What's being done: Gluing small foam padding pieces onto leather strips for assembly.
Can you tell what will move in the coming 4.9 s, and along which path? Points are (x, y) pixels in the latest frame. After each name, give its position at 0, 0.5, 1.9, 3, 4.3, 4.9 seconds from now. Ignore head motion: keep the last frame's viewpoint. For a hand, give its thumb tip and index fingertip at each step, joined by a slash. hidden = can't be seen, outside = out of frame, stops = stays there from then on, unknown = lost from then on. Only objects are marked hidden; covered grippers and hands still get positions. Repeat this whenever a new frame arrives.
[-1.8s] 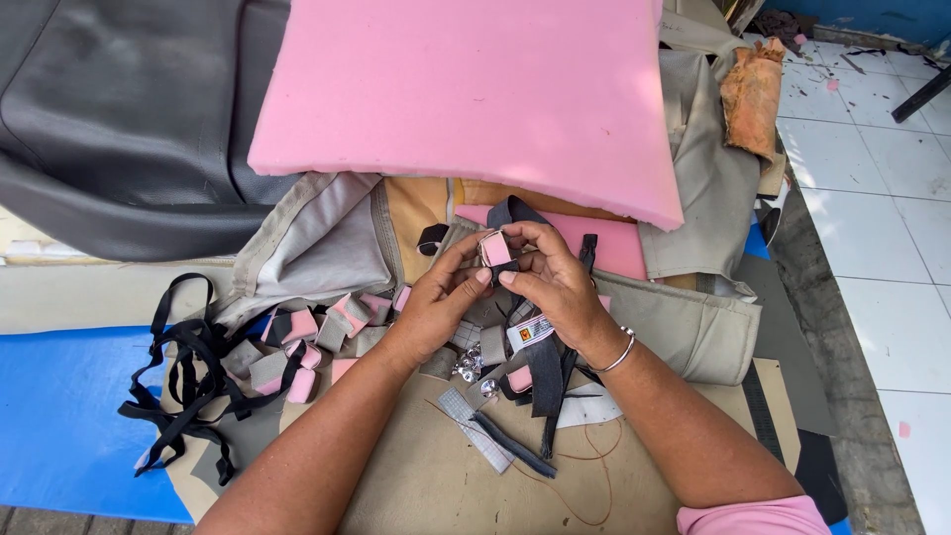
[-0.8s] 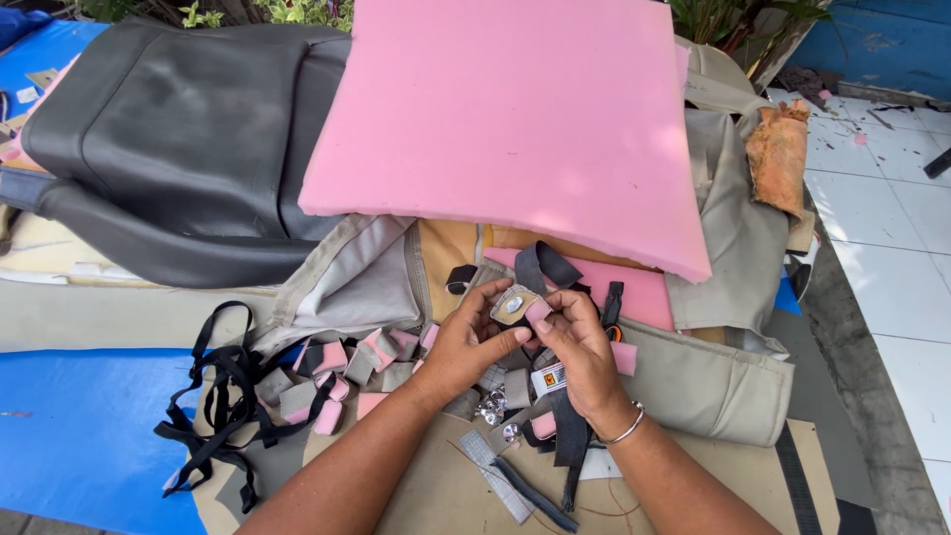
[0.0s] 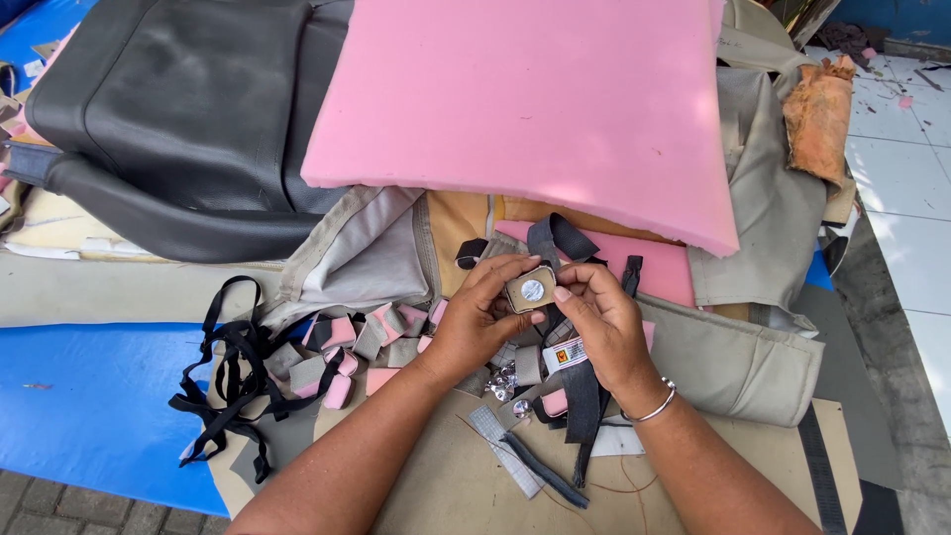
tan and black padded leather piece with rhinestone: (530, 290) (536, 291) (460, 238) (450, 240) stops
small white glue bottle: (566, 354) (566, 354) (566, 354) (566, 354) (576, 345) (669, 275)
black leather strip with pink foam pad: (554, 404) (554, 404) (554, 404) (554, 404) (554, 404) (574, 404)
left hand: (543, 317)/(532, 258) (544, 312)/(535, 259) (479, 252)/(450, 207) (517, 333)/(526, 295) (545, 335)/(550, 283) (563, 430)/(592, 387)
right hand: (561, 287)/(558, 275) (557, 288)/(561, 272) (562, 286)/(560, 273) (574, 320)/(562, 299) (595, 351)/(583, 322) (673, 279)/(669, 251)

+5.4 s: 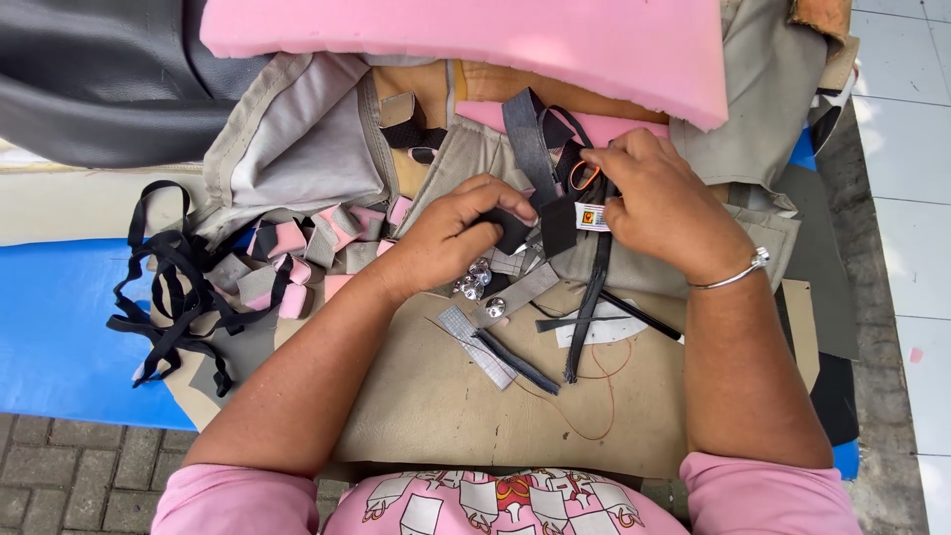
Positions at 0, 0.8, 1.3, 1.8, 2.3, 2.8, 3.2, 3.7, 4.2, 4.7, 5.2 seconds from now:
small white glue bottle: (594, 217) (636, 228) stops
black leather strip with pink foam pad: (530, 229) (520, 175) (518, 167) (500, 182) (519, 185) (522, 188) (510, 186) (508, 176) (504, 183) stops
left hand: (498, 230)/(530, 213) (489, 186)/(497, 152) (495, 183)/(494, 156) (507, 193)/(502, 155) (511, 183)/(509, 164) (525, 205)/(512, 167) (508, 190)/(496, 155) (500, 182)/(484, 151) (507, 185)/(488, 158) (499, 189)/(475, 144) (505, 197)/(479, 161)
right hand: (612, 203)/(593, 162) (559, 175)/(561, 147) (561, 151)/(556, 149) (521, 177)/(519, 165) (540, 180)/(535, 154) (543, 169)/(531, 149) (524, 187)/(525, 154) (558, 158)/(560, 143) (531, 181)/(518, 177) (522, 186)/(517, 173) (536, 177)/(530, 179)

